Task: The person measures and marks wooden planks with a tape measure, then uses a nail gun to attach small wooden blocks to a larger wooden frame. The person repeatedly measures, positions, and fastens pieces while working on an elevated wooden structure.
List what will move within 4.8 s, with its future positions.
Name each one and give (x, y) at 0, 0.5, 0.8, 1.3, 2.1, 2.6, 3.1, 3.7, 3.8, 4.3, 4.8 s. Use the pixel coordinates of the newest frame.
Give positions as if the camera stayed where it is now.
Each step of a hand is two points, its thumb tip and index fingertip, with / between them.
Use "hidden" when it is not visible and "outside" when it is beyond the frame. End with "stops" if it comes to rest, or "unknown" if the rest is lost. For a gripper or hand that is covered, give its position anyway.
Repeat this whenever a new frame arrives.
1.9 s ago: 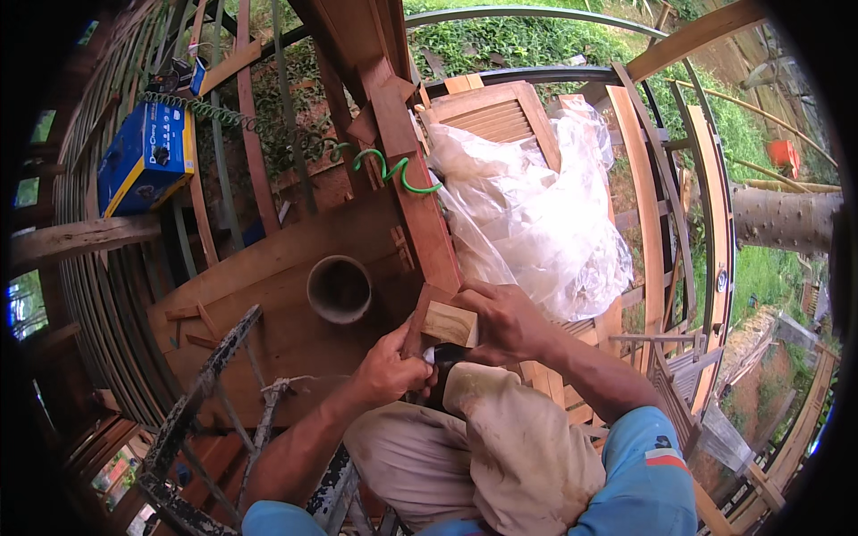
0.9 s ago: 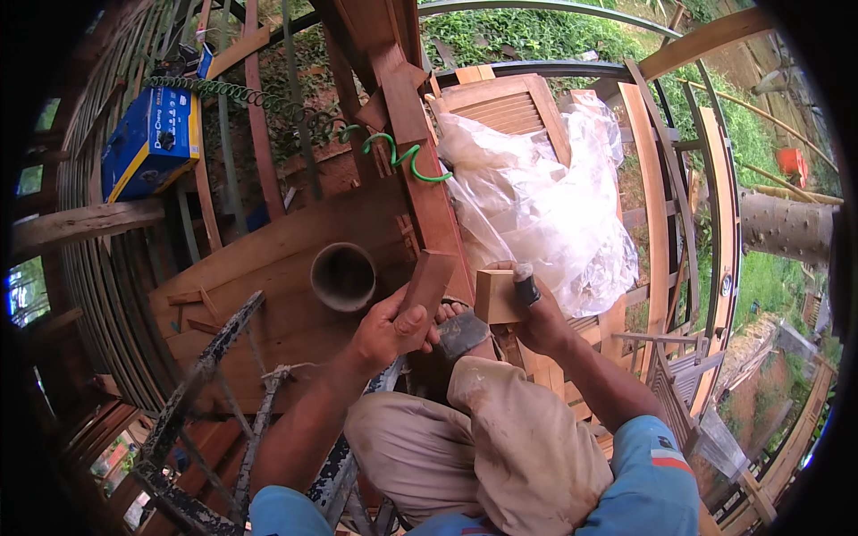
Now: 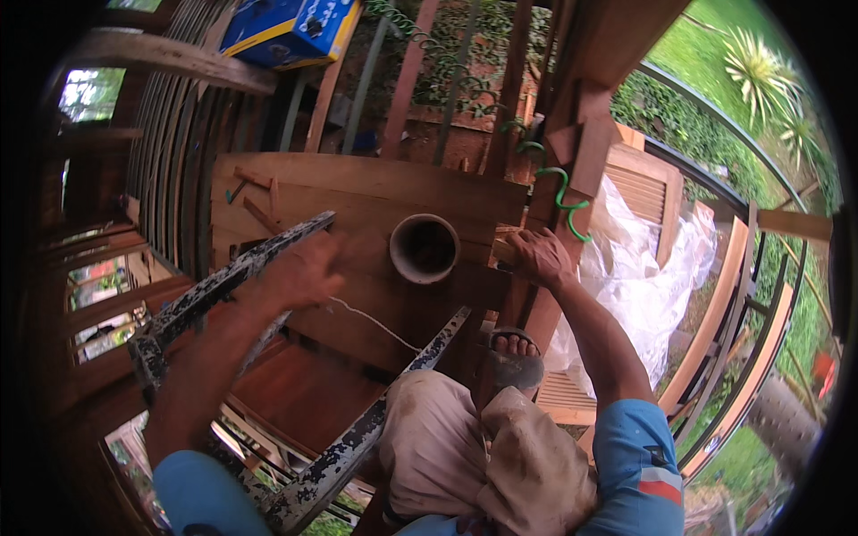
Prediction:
flat reddish-brown wood piece: hidden hidden hidden (188, 385) (185, 383) (186, 371) (189, 344) (189, 330) (189, 330) (179, 346) (172, 352)
small pale wooden block: (505, 248) (509, 252) (509, 254) (512, 260) (510, 260) (509, 238) (381, 225) (144, 220) (130, 247) (138, 221) (136, 210)
small dark glue bottle with white tip: hidden hidden hidden hidden hidden hidden hidden (172, 217) (158, 246) (156, 226) (156, 157)
left hand: (331, 275)/(339, 242) (204, 378)/(202, 343) (207, 400)/(205, 374) (191, 409)/(184, 382) (191, 400)/(182, 390) (191, 391)/(184, 369) (195, 373)/(191, 349) (198, 359)/(195, 341) (197, 359)/(195, 341) (183, 371)/(183, 348) (177, 378)/(175, 355)
right hand: (515, 262)/(512, 243) (511, 260)/(517, 242) (513, 263)/(518, 244) (522, 265)/(520, 247) (521, 263)/(519, 248) (513, 253)/(516, 229) (520, 137)/(533, 129) (166, 219)/(163, 195) (154, 245)/(145, 221) (158, 230)/(149, 209) (149, 169)/(152, 196)

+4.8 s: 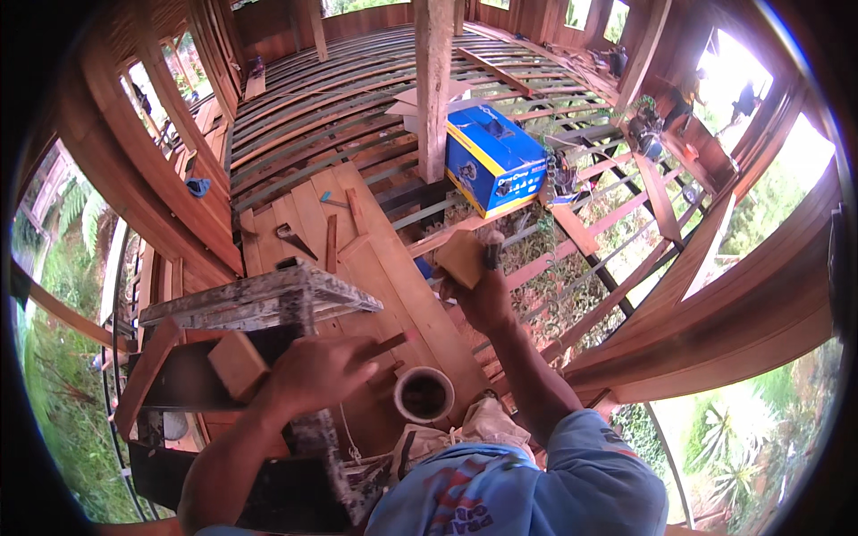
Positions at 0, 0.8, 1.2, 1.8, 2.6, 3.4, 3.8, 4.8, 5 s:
flat reddish-brown wood piece: (382, 347) (312, 338) (306, 338) (489, 285) (597, 369) (612, 421) stops
small pale wooden block: (461, 257) (567, 301) (580, 314) (593, 321) (529, 478) (501, 494) stops
small dark glue bottle with white tip: (492, 251) (583, 289) (576, 332) (609, 318) (525, 468) (501, 531) (540, 448) (516, 424) (517, 425)
left hand: (371, 367)/(369, 345) (319, 355)/(307, 339) (308, 355)/(297, 338) (491, 291)/(482, 301) (589, 365)/(584, 365) (608, 423)/(603, 418) (604, 422)/(604, 420) (609, 433)/(603, 421) (607, 432)/(603, 420)
right hand: (484, 249)/(450, 246) (577, 294)/(555, 305) (578, 329)/(568, 301) (609, 315)/(584, 314) (529, 466)/(525, 484) (504, 527)/(508, 535) (537, 452)/(534, 453) (520, 427)/(510, 431) (520, 428)/(510, 431)

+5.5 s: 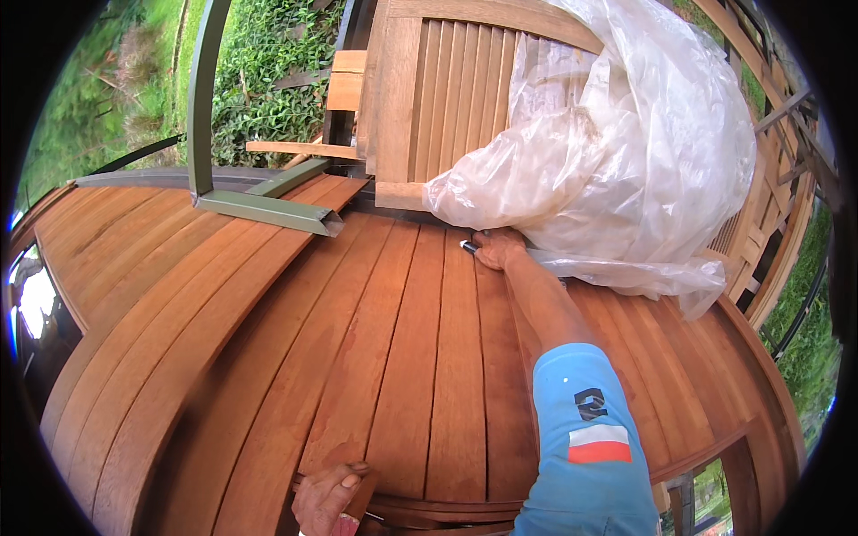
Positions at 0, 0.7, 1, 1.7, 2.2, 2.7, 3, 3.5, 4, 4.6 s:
flat reddish-brown wood piece: (354, 507) (347, 472) (337, 438) (328, 412) (302, 375) (217, 383) outside hidden hidden hidden
small dark glue bottle with white tip: (469, 247) (472, 259) (484, 233) (635, 194) outside outside outside outside outside outside
black tape measure: hidden hidden (500, 223) (605, 231) outside outside outside outside outside outside
left hand: (374, 510)/(341, 468) (368, 480)/(346, 451) (348, 458)/(343, 437) (352, 442)/(346, 415) (331, 412)/(319, 360) (224, 409)/(201, 337) outside unknown
right hand: (474, 245)/(483, 237) (470, 262)/(484, 246) (483, 235)/(490, 231) (636, 200)/(614, 199) (726, 534)/(715, 535) outside/(544, 532) outside outside outside outside

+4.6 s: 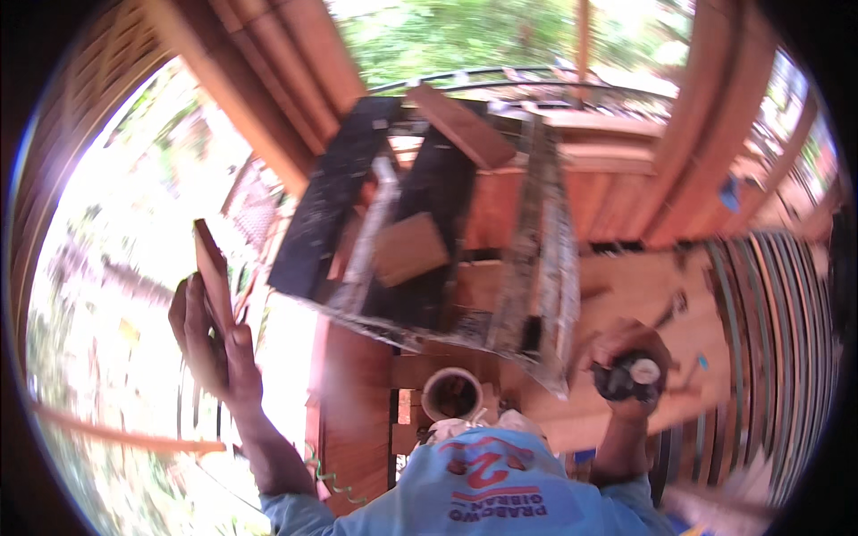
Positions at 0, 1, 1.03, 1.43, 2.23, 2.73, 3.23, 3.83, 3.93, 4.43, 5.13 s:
flat reddish-brown wood piece: (213, 279) (287, 302) (286, 301) (281, 318) (270, 371) (419, 443) (387, 450) (345, 438) (341, 437) (321, 460) (309, 445)
small dark glue bottle with white tip: (645, 373) (640, 314) (643, 313) (623, 392) (483, 424) (432, 422) (399, 453) (397, 441) (400, 438) (348, 404) (333, 409)
black tape measure: (621, 379) (604, 336) (605, 336) (565, 403) (487, 446) (447, 439) (426, 446) (404, 451) (408, 448) (363, 412) hidden
left hand: (238, 329)/(196, 289) (298, 334)/(286, 302) (295, 333)/(283, 302) (255, 349)/(292, 331) (289, 401)/(260, 378) (412, 471)/(402, 436) (383, 474)/(377, 439) (351, 452)/(341, 438) (348, 449)/(337, 438) (317, 460)/(324, 462) (310, 452)/(310, 454)
right hand: (634, 381)/(606, 353) (651, 313)/(603, 298) (655, 315)/(604, 299) (642, 384)/(552, 390) (471, 424)/(463, 437) (430, 427)/(416, 424) (395, 454)/(391, 451) (394, 444)/(388, 436) (399, 443)/(391, 434) (352, 406)/(342, 394) (328, 408)/(326, 391)

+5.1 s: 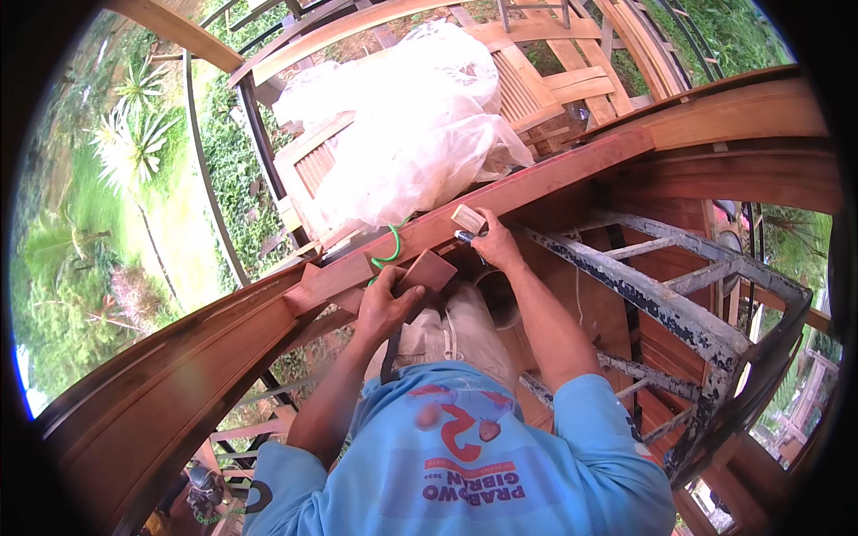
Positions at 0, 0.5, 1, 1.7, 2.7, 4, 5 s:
flat reddish-brown wood piece: (425, 276) (443, 298) (460, 258) (437, 283) (387, 233) (299, 335) (369, 395)
small dark glue bottle with white tip: (464, 237) (451, 242) (507, 257) (523, 236) (475, 277) (329, 308) (388, 260)
black tape measure: hidden hidden (505, 281) (526, 253) (483, 296) (347, 321) hidden
orange nail gun: hidden hidden hidden hidden hidden (312, 243) (335, 280)
green coiled air hose: (386, 257) (386, 257) (386, 257) (386, 259) (377, 283) (346, 347) (349, 392)
left hand: (421, 291)/(408, 281) (440, 310)/(427, 297) (452, 265)/(440, 256) (414, 246)/(420, 261) (384, 216)/(392, 215) (262, 340)/(285, 334) (379, 360)/(383, 363)
right hand: (462, 232)/(478, 209) (451, 240)/(463, 219) (503, 261)/(499, 254) (524, 236)/(517, 236) (481, 285)/(467, 278) (319, 314)/(319, 321) (383, 260)/(365, 289)

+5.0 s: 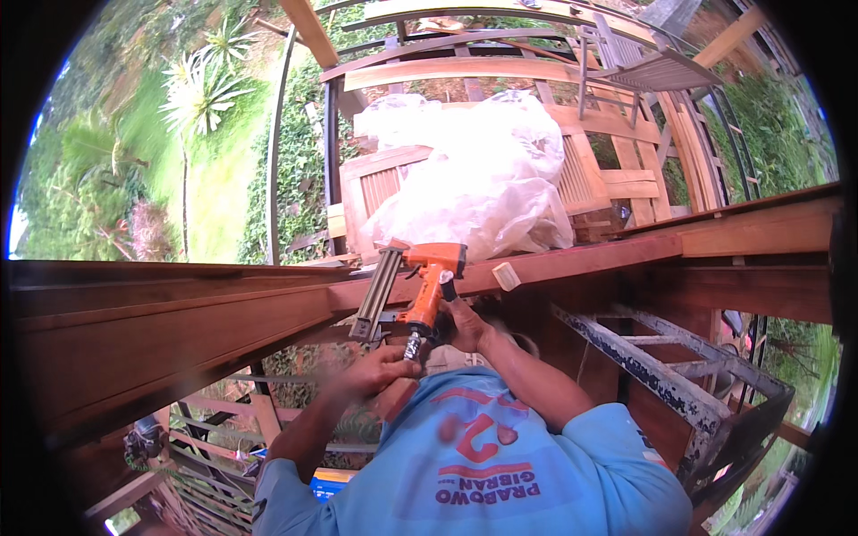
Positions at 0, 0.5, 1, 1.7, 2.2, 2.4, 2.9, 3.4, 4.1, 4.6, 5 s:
flat reddish-brown wood piece: (395, 397) (463, 369) (479, 306) (489, 289) (507, 295) (506, 293) (523, 296) (522, 308) (509, 306) (506, 292) (506, 291)
small dark glue bottle with white tip: (448, 285) (556, 291) (578, 285) (565, 289) (570, 278) (571, 277) (591, 297) (580, 292) (561, 284) (559, 256) (555, 257)
black tape measure: hidden hidden hidden hidden (569, 307) (569, 307) (585, 317) (579, 300) (567, 272) (564, 248) (560, 249)
orange nail gun: (417, 281) (585, 291) (606, 273) (589, 262) (588, 248) (588, 246) (573, 244) stops
green coiled air hose: (375, 391) (372, 413) (490, 332) (497, 314) (507, 315) (505, 315) hidden hidden hidden (509, 300) (509, 300)
left hand: (417, 367)/(417, 372) (490, 337)/(476, 352) (474, 295)/(475, 304) (483, 291)/(479, 291) (501, 297)/(495, 297) (498, 295)/(492, 296) (514, 296)/(512, 299) (513, 301)/(518, 298) (505, 302)/(500, 306) (500, 292)/(494, 294) (500, 289)/(495, 293)
right hand: (446, 284)/(416, 305) (555, 296)/(549, 284) (576, 289)/(570, 284) (564, 289)/(560, 296) (570, 280)/(567, 289) (570, 277)/(568, 290) (587, 302)/(584, 297) (522, 323)/(516, 289) (568, 281)/(554, 267) (570, 254)/(554, 241) (566, 254)/(550, 242)

